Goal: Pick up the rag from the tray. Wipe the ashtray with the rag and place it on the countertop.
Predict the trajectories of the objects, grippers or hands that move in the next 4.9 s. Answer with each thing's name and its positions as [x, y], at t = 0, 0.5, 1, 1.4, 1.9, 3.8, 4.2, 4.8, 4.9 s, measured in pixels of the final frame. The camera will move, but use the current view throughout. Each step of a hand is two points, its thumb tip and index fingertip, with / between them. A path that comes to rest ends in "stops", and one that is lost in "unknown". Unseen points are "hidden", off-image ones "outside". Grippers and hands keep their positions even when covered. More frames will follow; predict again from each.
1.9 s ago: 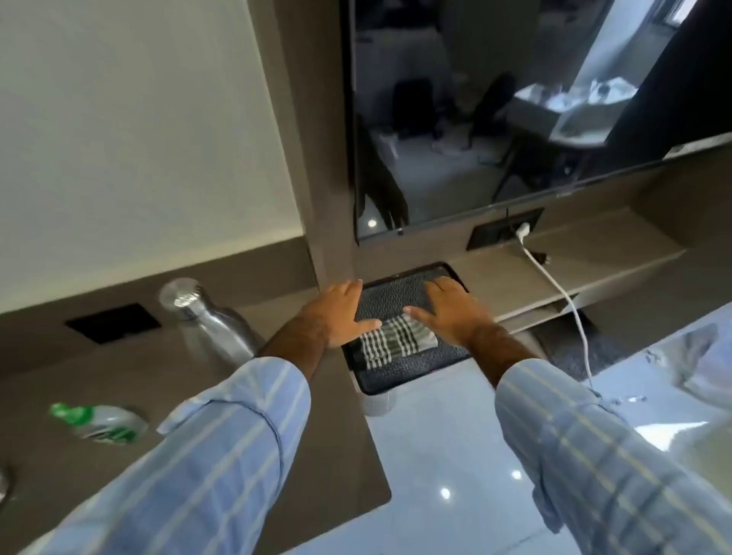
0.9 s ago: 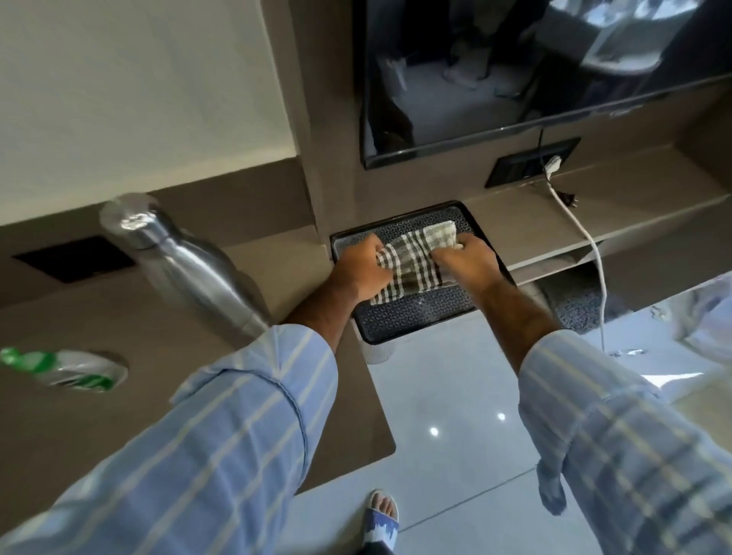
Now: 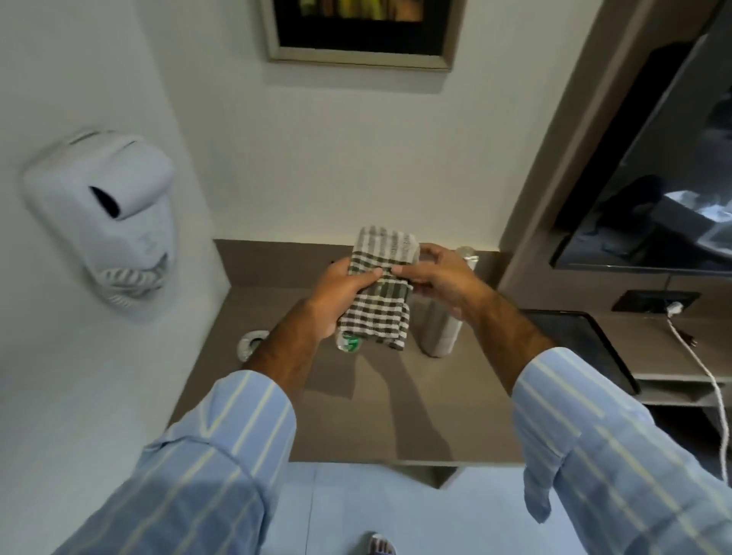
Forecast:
checkered rag: [380, 286] [209, 339] [239, 347] [244, 341] [260, 272] [284, 217] [256, 248] [220, 288] [217, 299]
round steel ashtray: [254, 347] [254, 347] [254, 347] [265, 336] [278, 304] hidden hidden [263, 308] [274, 311]
left hand: [374, 274]/[375, 267] [197, 333]/[190, 330] [233, 338]/[236, 340] [238, 330]/[243, 331] [271, 272]/[275, 273] [299, 231]/[299, 214] unknown
right hand: [386, 273]/[395, 255] [275, 308]/[281, 312] [273, 323]/[275, 338] [272, 301]/[255, 324] [273, 277]/[260, 266] unknown

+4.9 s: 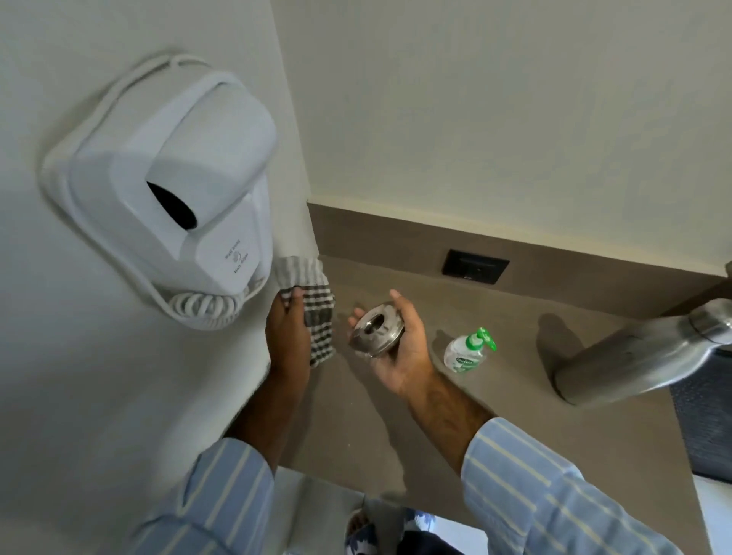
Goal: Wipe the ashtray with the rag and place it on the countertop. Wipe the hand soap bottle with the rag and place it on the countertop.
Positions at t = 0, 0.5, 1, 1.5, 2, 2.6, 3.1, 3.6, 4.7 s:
checkered rag: [309, 307] [372, 324] [361, 445] [347, 517] [333, 356] [335, 363] [423, 331] [525, 325] [601, 316]
round steel ashtray: [377, 328] [426, 281] [397, 284] [383, 340] [365, 339] [360, 343] stops
hand soap bottle with green pump: [467, 351] [467, 351] [467, 351] [467, 351] [467, 351] [467, 351] [467, 351] [488, 348] [582, 372]
left hand: [294, 288]/[303, 287] [389, 341]/[390, 329] [364, 464]/[379, 442] [339, 471]/[353, 479] [317, 338]/[331, 340] [321, 344]/[329, 344] [421, 306]/[424, 312] [504, 321]/[511, 324] [590, 327]/[582, 307]
right hand: [385, 290]/[362, 308] [455, 259]/[411, 263] [424, 260]/[381, 267] [391, 330]/[380, 330] [369, 334]/[376, 332] [374, 338]/[378, 349] [460, 377]/[493, 362] [468, 356]/[481, 335] [566, 349]/[574, 284]

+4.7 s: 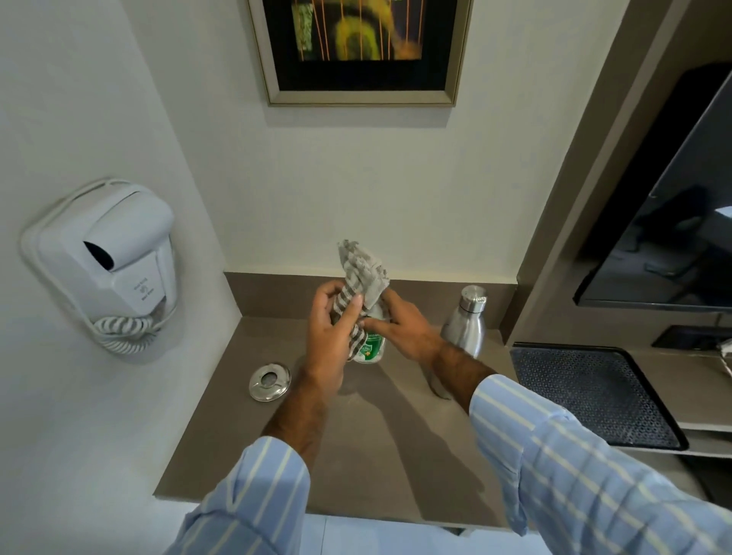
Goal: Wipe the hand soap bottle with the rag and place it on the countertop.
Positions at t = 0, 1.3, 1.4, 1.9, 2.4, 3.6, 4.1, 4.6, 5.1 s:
checkered rag: [359, 292] [359, 308] [347, 290] [334, 257] [328, 263] [360, 409] [326, 539] [321, 388] [320, 426]
hand soap bottle with green pump: [369, 333] [374, 291] [367, 297] [353, 290] [347, 280] [384, 339] [358, 362] [347, 372] [348, 370]
left hand: [356, 300]/[348, 288] [353, 281]/[378, 287] [344, 255]/[371, 271] [329, 246]/[337, 252] [330, 255]/[337, 263] [366, 417]/[364, 411] [333, 528]/[332, 532] [312, 371]/[325, 366] [312, 397]/[320, 407]
right hand: [361, 322]/[367, 286] [362, 270]/[368, 265] [357, 276]/[360, 272] [357, 261]/[335, 263] [341, 259]/[328, 258] [378, 335]/[383, 328] [355, 367]/[358, 352] [348, 386]/[346, 362] [371, 388]/[368, 352]

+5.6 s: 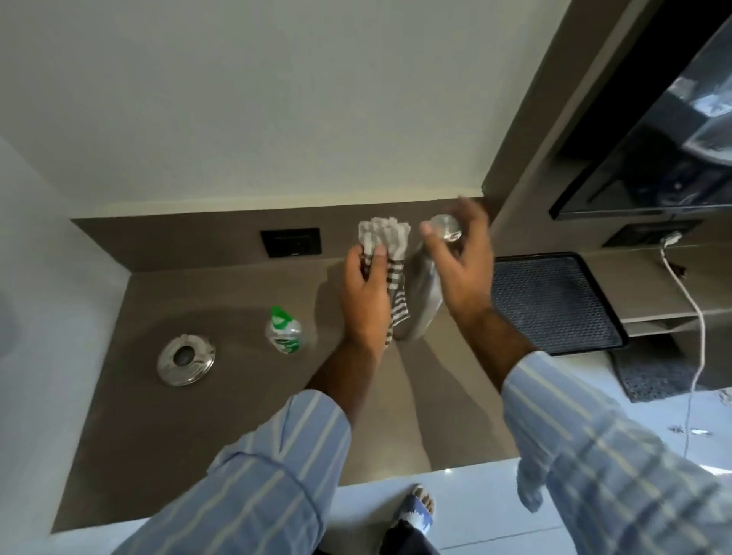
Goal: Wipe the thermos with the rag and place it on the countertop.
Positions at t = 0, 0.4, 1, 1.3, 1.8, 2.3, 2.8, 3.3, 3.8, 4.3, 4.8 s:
checkered rag: [387, 269] [425, 260] [414, 298] [441, 232] [425, 225] [432, 209] [386, 298] [351, 320] [369, 378] [393, 385] [406, 403]
stainless steel thermos: [423, 280] [455, 267] [454, 261] [451, 262] [432, 276] [430, 278] [412, 281] [451, 239] [437, 253] [420, 271] [417, 275]
left hand: [384, 249]/[387, 246] [417, 271]/[412, 268] [411, 283]/[405, 286] [442, 240]/[433, 243] [417, 217]/[423, 218] [424, 204]/[434, 197] [379, 269]/[385, 271] [351, 324]/[346, 323] [354, 392]/[353, 382] [392, 390]/[391, 377] [402, 403]/[399, 387]
right hand: [423, 229]/[444, 213] [469, 211]/[458, 229] [482, 197]/[464, 218] [466, 200]/[453, 211] [441, 211]/[430, 218] [437, 223]/[430, 225] [404, 250]/[415, 231] [454, 198]/[465, 186] [437, 214]/[447, 203] [420, 233]/[430, 223] [410, 252]/[417, 239]

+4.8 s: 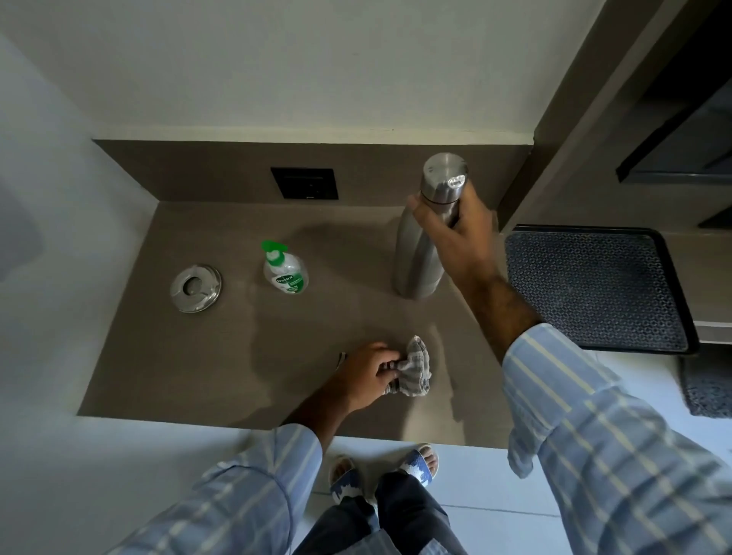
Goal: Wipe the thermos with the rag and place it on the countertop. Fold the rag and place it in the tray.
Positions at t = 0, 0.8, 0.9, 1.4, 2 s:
checkered rag: [400, 368] [540, 334] [583, 322] [621, 299] [578, 295]
left hand: [395, 367]/[397, 351] [552, 348]/[545, 321] [606, 338]/[579, 298] [592, 293]/[576, 279] [547, 287]/[533, 261]
right hand: [411, 203]/[424, 188] [545, 331]/[535, 323] [589, 328]/[580, 309] [655, 302]/[654, 305] [614, 277]/[628, 272]

